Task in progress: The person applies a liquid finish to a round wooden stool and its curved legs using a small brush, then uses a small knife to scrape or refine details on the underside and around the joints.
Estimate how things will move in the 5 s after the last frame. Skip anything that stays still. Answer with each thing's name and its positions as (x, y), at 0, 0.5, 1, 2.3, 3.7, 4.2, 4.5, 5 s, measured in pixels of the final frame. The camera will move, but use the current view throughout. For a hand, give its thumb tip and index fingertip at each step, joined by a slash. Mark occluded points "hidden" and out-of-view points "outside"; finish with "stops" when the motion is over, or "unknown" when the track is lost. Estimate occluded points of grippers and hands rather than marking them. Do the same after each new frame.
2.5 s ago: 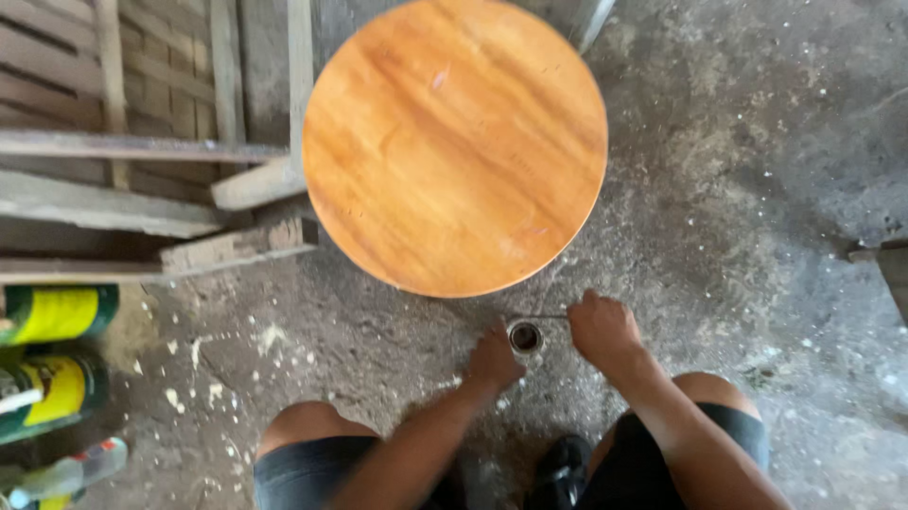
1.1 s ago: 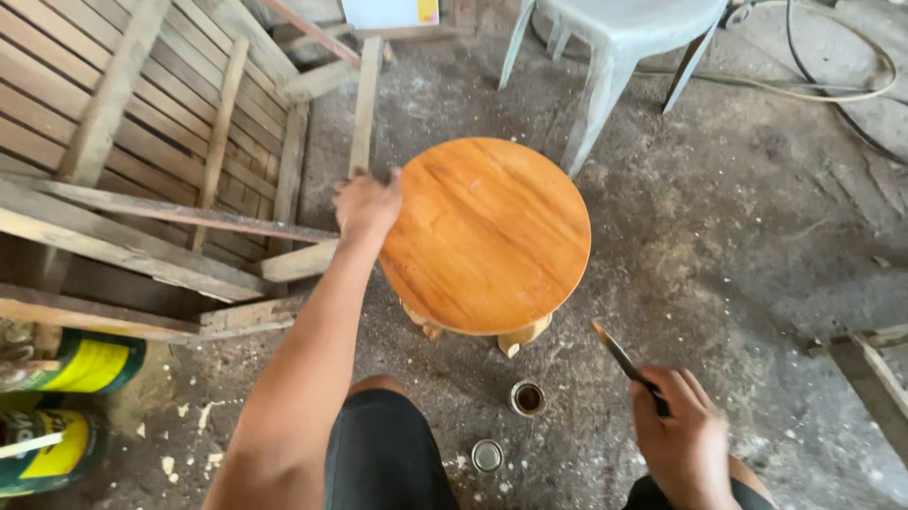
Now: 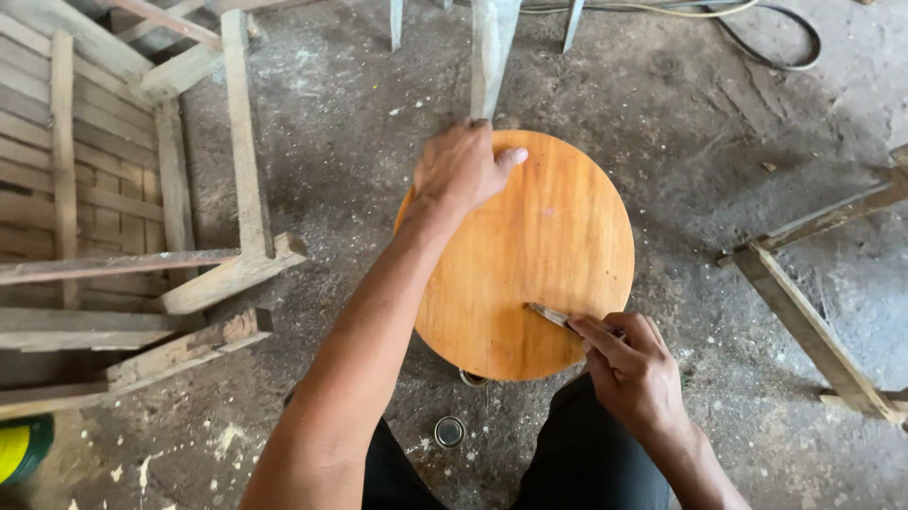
round wooden stool: (514, 255) (511, 259) (460, 254) (384, 256) (387, 260) (387, 257) (382, 254) (377, 246)
small black-handled knife: (567, 322) (603, 315) (594, 313) (431, 336) (408, 323) (381, 337) (448, 338) (510, 332)
left hand: (522, 160)/(477, 150) (537, 169)/(490, 164) (435, 163)/(395, 159) (316, 184)/(274, 178) (321, 189)/(282, 179) (319, 187)/(280, 176) (312, 184)/(274, 184) (299, 177)/(256, 169)
right hand: (595, 350)/(578, 323) (622, 339)/(605, 315) (601, 336)/(597, 319) (455, 355)/(425, 347) (437, 342)/(401, 334) (406, 344)/(380, 332) (463, 355)/(442, 343) (494, 363)/(486, 343)

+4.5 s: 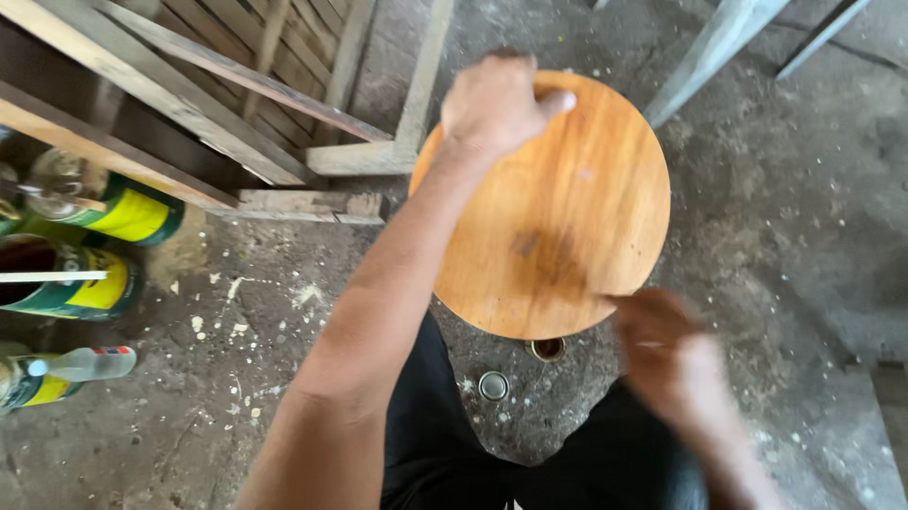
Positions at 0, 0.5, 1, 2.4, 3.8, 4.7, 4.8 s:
round wooden stool: (539, 205) (538, 192) (533, 197) (539, 206) (540, 205) (531, 226) (531, 227)
small black-handled knife: (619, 300) (664, 326) (701, 347) (541, 315) (565, 317) (618, 222) (606, 232)
left hand: (569, 104)/(524, 92) (563, 92)/(522, 70) (551, 91)/(504, 70) (564, 106)/(518, 91) (564, 104)/(521, 83) (560, 91)/(527, 104) (561, 93)/(530, 101)
right hand: (625, 322)/(612, 302) (583, 353)/(581, 333) (709, 360)/(705, 348) (570, 337)/(553, 313) (580, 352)/(563, 326) (633, 249)/(625, 225) (622, 258)/(611, 232)

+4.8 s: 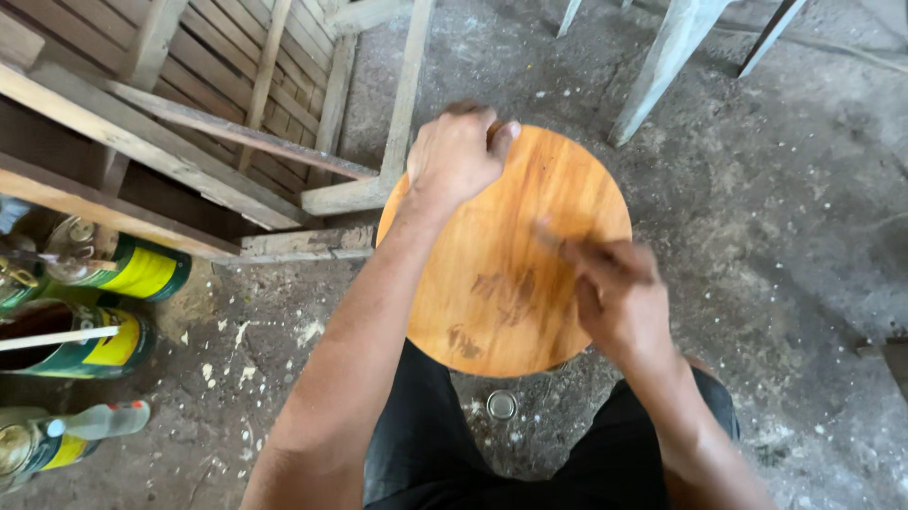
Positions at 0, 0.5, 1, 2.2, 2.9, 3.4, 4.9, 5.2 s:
round wooden stool: (505, 251) (506, 251) (505, 253) (505, 254) (506, 254) (506, 254) (502, 239) (500, 233)
small black-handled knife: (572, 248) (585, 201) (584, 203) (586, 190) (577, 215) (572, 201) hidden hidden
right hand: (591, 270)/(576, 247) (606, 227)/(590, 200) (609, 227)/(596, 200) (613, 206)/(594, 186) (602, 229)/(584, 207) (602, 224)/(584, 202) (567, 378)/(558, 351) (594, 376)/(591, 360)

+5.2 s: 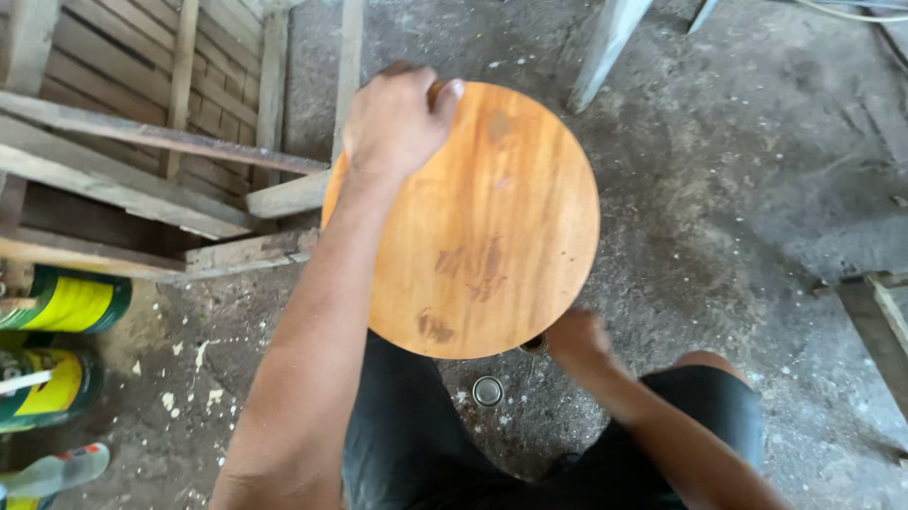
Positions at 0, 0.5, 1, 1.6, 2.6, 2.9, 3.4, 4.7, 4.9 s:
small black-handled knife: hidden (602, 280) (618, 281) (591, 285) (590, 287) hidden hidden (616, 257) (586, 262)
left hand: (456, 88)/(430, 108) (451, 92)/(424, 106) (450, 91)/(423, 110) (449, 91)/(424, 107) (446, 92)/(421, 108) (451, 85)/(421, 105) (449, 87)/(421, 106) (427, 90)/(402, 110) (431, 88)/(405, 107)
right hand: (571, 349)/(567, 333) (628, 311)/(615, 286) (644, 308)/(631, 283) (618, 306)/(600, 283) (610, 300)/(593, 277) (668, 305)/(656, 282) (542, 337)/(514, 315) (632, 280)/(619, 258) (610, 287)/(596, 264)

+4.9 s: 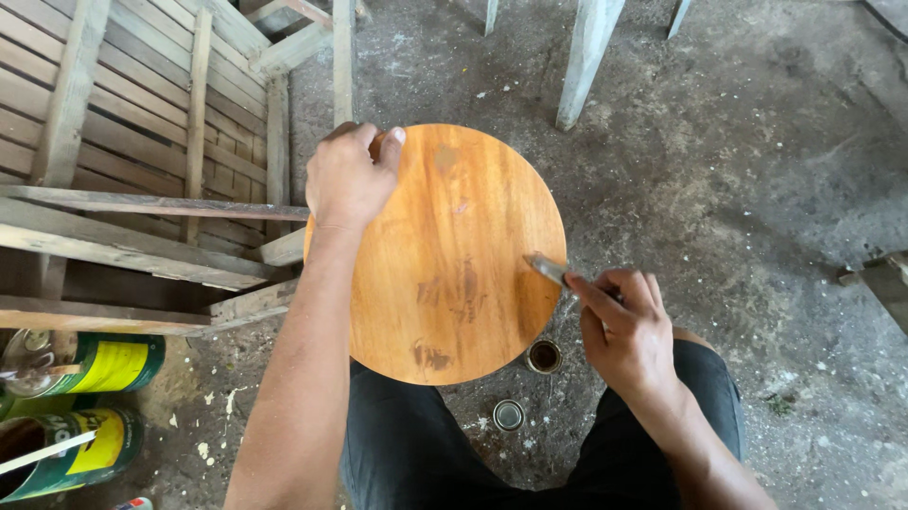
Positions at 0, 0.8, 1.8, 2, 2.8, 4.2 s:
round wooden stool: (436, 254) (497, 251) (502, 244) (503, 240) (498, 230) (490, 226)
small black-handled knife: (566, 278) (525, 228) (452, 270) (450, 268) hidden (478, 297)
left hand: (400, 131)/(381, 151) (443, 138)/(435, 152) (440, 140)/(440, 143) (437, 136)/(436, 142) (426, 130)/(424, 137) (405, 134)/(404, 149)
right hand: (593, 300)/(576, 279) (549, 246)/(531, 226) (481, 293)/(454, 272) (470, 300)/(449, 269) (633, 290)/(621, 269) (505, 316)/(482, 295)

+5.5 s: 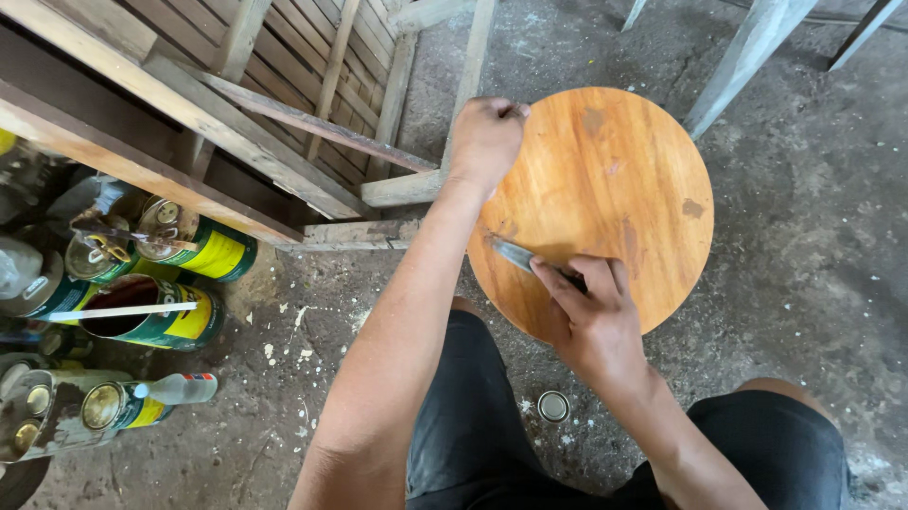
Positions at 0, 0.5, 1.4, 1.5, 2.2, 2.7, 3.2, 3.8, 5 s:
round wooden stool: (590, 215) (589, 216) (590, 216) (590, 216) (590, 212) (589, 213) (578, 208) (552, 217) (556, 216)
small black-handled knife: (536, 264) (529, 280) (538, 245) (539, 241) (531, 264) (566, 227) (578, 306) (636, 195) (647, 272)
left hand: (524, 109)/(517, 122) (526, 106)/(519, 123) (527, 106)/(520, 122) (527, 107)/(520, 123) (526, 104)/(517, 127) (524, 104)/(518, 128) (511, 100)/(505, 114) stops
right hand: (561, 300)/(538, 267) (554, 304)/(531, 273) (564, 272)/(543, 243) (564, 266)/(542, 240) (563, 287)/(544, 258) (589, 253)/(569, 227) (603, 325)/(582, 306) (668, 215)/(645, 191) (678, 296)/(649, 274)

